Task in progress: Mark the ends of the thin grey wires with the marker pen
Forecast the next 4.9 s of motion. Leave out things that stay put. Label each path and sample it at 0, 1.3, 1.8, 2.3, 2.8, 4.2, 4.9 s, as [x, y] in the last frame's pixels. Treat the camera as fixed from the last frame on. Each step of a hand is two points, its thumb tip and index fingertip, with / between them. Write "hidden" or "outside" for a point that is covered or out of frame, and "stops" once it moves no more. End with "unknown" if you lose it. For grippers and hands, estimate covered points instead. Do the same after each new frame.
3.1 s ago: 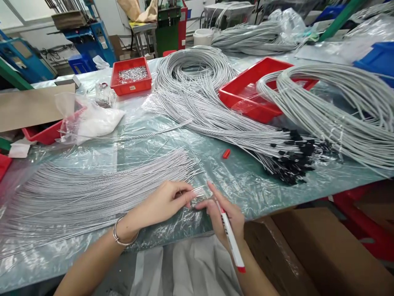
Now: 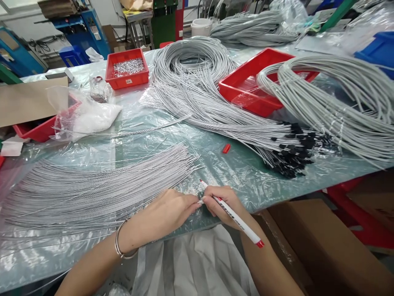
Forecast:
white marker pen with red end: [233, 215] [236, 222] [233, 219] [228, 228] [222, 218] [248, 211] [252, 212]
small bunch of thin grey wires: [105, 234] [85, 243] [92, 226] [115, 212] [123, 204] [135, 198] [136, 200]
left hand: [200, 205]/[191, 218] [202, 210]/[192, 225] [204, 211]/[195, 219] [205, 194]/[193, 207] [210, 188]/[198, 202] [206, 195]/[196, 207] [207, 195]/[193, 206]
right hand: [201, 196]/[212, 211] [202, 200]/[209, 214] [201, 199]/[209, 212] [212, 199]/[210, 181] [213, 194]/[214, 176] [216, 189]/[218, 201] [217, 191]/[222, 206]

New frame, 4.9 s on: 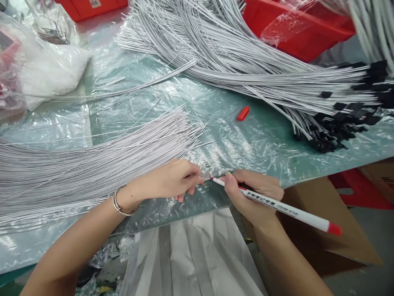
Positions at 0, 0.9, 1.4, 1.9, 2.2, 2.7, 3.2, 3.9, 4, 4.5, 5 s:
white marker pen with red end: [276, 206] hidden hidden [325, 107] [228, 119] [341, 188] [341, 195] [285, 220] [256, 215] [232, 219] [232, 240]
small bunch of thin grey wires: [95, 210] hidden hidden hidden [64, 93] [70, 91] [48, 86] stops
small bunch of thin grey wires: hidden hidden hidden hidden hidden hidden hidden [48, 158] [40, 174] [63, 253] [20, 275]
left hand: [211, 180]/[192, 193] [252, 223]/[250, 238] unknown

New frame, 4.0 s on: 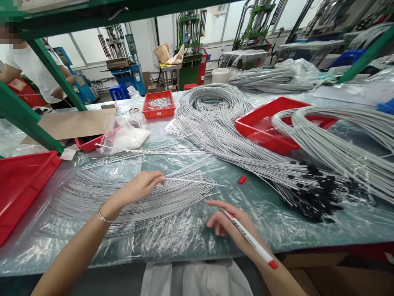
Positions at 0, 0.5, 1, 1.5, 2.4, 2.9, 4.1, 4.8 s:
white marker pen with red end: [248, 236] [232, 232] [231, 242] [235, 240] [254, 246] [256, 249] [256, 252] [247, 257]
small bunch of thin grey wires: [137, 185] [141, 227] [128, 226] [115, 233] [132, 225] [133, 225] [133, 231] [135, 230]
left hand: [166, 179]/[163, 188] [200, 217]/[195, 227] [201, 207]/[197, 220] [205, 225]/[198, 236] [218, 221]/[212, 229] [220, 226]/[215, 231] [221, 227]/[210, 244] [214, 215]/[209, 231]
right hand: [214, 211]/[205, 201] [210, 201]/[206, 209] [216, 214]/[217, 192] [205, 215]/[216, 238] [219, 215]/[223, 231] [220, 219]/[225, 237] [220, 220]/[227, 240] [225, 223]/[222, 201]

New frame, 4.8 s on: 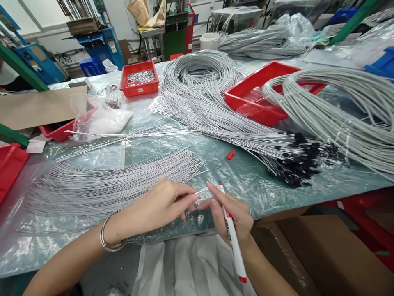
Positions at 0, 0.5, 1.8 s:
white marker pen with red end: [233, 234] [246, 232] [259, 221]
left hand: [200, 197]/[196, 213] [209, 213]/[199, 228] [207, 207]/[198, 218]
right hand: [212, 202]/[208, 182] [207, 204]/[215, 219] [226, 198]/[222, 202]

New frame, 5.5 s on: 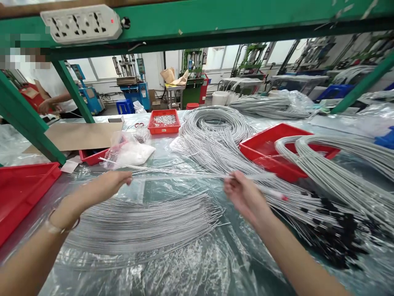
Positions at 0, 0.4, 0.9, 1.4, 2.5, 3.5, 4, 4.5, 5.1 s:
white marker pen with red end: [262, 188] [249, 196] [323, 239] [359, 279] outside outside outside outside outside
small bunch of thin grey wires: [169, 175] [160, 171] [153, 167] stops
small bunch of thin grey wires: hidden hidden hidden [142, 198] [145, 262] [133, 272] [132, 276] [143, 271] [142, 271]
right hand: [232, 169]/[233, 176] [222, 188]/[215, 184] [283, 213]/[271, 204] [305, 240]/[292, 228] [261, 252]/[256, 226] [232, 264]/[245, 288] [229, 265]/[244, 290] [240, 269]/[238, 244] [239, 266]/[233, 247]

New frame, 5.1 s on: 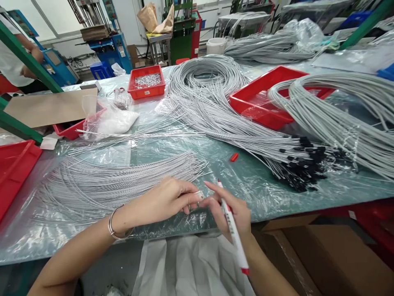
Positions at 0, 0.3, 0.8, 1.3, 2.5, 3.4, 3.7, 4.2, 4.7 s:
white marker pen with red end: [233, 229] [232, 225] [236, 225] [226, 236] [242, 236] [248, 225] stops
small bunch of thin grey wires: [116, 215] [114, 217] [115, 217] [117, 213] [127, 205] [125, 209] [129, 207] stops
left hand: [203, 197]/[198, 208] [201, 205]/[202, 195] [203, 202]/[191, 217] [202, 197]/[196, 213] [214, 195]/[205, 209] [208, 203]/[198, 214] stops
right hand: [208, 200]/[204, 186] [197, 203]/[204, 213] [206, 196]/[208, 209] [209, 203]/[208, 184] [216, 206]/[212, 184] [219, 202]/[215, 200] [216, 200]/[217, 211] [215, 200]/[216, 212] [217, 201]/[220, 216]

